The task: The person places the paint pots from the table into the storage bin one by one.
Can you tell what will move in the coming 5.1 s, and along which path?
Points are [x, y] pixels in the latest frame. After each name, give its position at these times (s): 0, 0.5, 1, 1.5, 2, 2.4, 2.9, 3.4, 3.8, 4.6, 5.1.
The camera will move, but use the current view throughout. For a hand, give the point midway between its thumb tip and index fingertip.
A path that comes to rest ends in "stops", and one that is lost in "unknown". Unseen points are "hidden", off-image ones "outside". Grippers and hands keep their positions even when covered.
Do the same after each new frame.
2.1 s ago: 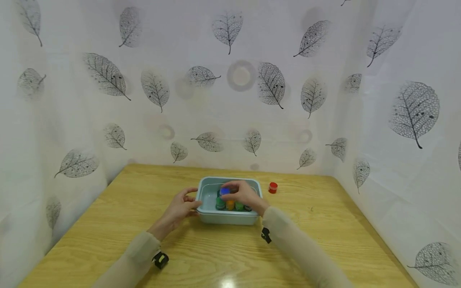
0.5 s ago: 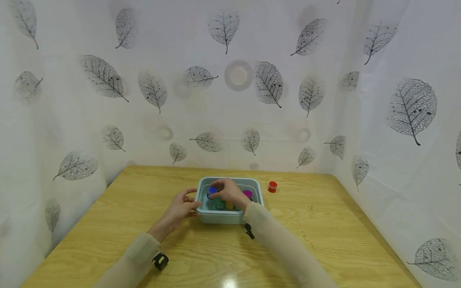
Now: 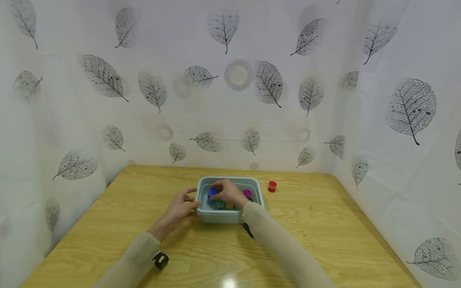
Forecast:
right hand: [209, 194] [210, 195] [211, 194] [211, 193] [219, 188] [228, 187] [248, 176] [262, 172] [269, 173] [271, 184] [270, 188]

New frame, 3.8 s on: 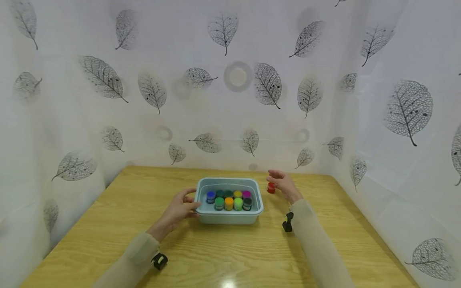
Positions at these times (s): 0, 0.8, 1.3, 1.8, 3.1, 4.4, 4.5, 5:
red paint pot: [272, 188] [271, 188] [271, 189] [271, 185] [262, 180] [233, 188] [230, 188] [221, 194]
right hand: [268, 174] [270, 185] [269, 189] [270, 184] [259, 178] [229, 189] [225, 190] [216, 195]

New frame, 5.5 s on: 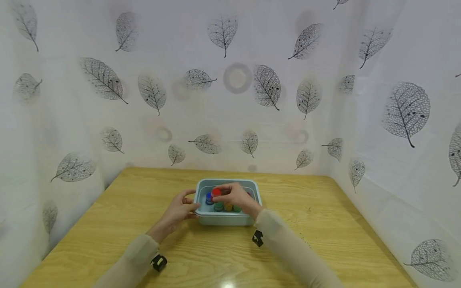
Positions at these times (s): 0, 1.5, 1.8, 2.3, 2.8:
red paint pot: [216, 194] [209, 205] stops
right hand: [212, 195] [207, 204] [208, 204] [211, 200] [218, 200]

